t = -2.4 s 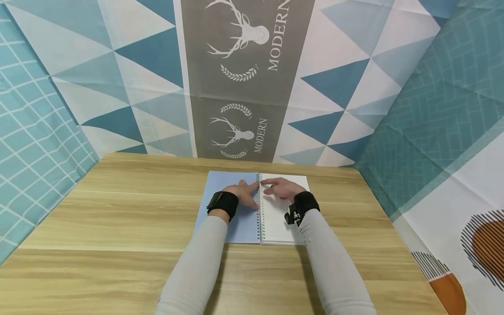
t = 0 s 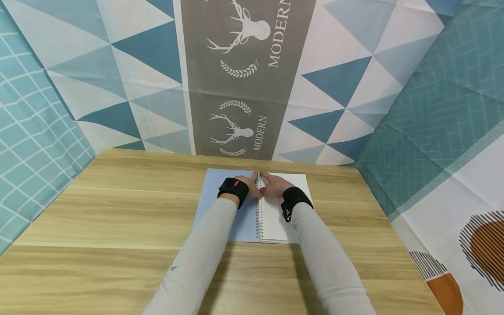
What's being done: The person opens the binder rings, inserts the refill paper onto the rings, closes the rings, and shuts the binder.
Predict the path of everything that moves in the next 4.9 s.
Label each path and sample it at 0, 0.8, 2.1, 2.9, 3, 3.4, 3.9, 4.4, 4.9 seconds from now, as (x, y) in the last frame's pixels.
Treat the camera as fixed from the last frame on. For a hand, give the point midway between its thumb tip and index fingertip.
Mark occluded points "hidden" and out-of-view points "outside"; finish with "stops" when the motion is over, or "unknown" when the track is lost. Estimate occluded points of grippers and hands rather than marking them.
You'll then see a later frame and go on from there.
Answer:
left hand: (255, 183) (256, 192) (253, 230) (215, 227) (216, 225) (209, 215) (196, 205) (194, 193) (236, 177)
right hand: (255, 181) (254, 189) (252, 211) (252, 212) (252, 212) (253, 212) (259, 205) (284, 201) (289, 174)

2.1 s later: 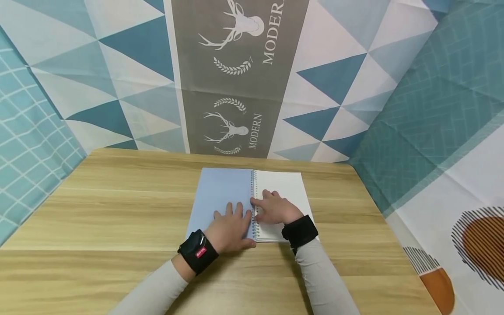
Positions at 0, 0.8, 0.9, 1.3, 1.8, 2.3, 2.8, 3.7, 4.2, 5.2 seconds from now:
light blue ring binder notebook: (252, 204) (252, 204) (252, 204) (252, 204) (252, 203) (248, 203) (258, 203) (268, 202) (252, 203) (251, 207)
left hand: (248, 230) (210, 227) (211, 226) (204, 215) (190, 206) (188, 193) (231, 177) (247, 198) (231, 204) (230, 212)
right hand: (247, 211) (247, 211) (248, 211) (249, 211) (255, 205) (279, 199) (285, 173) (283, 186) (264, 198) (261, 212)

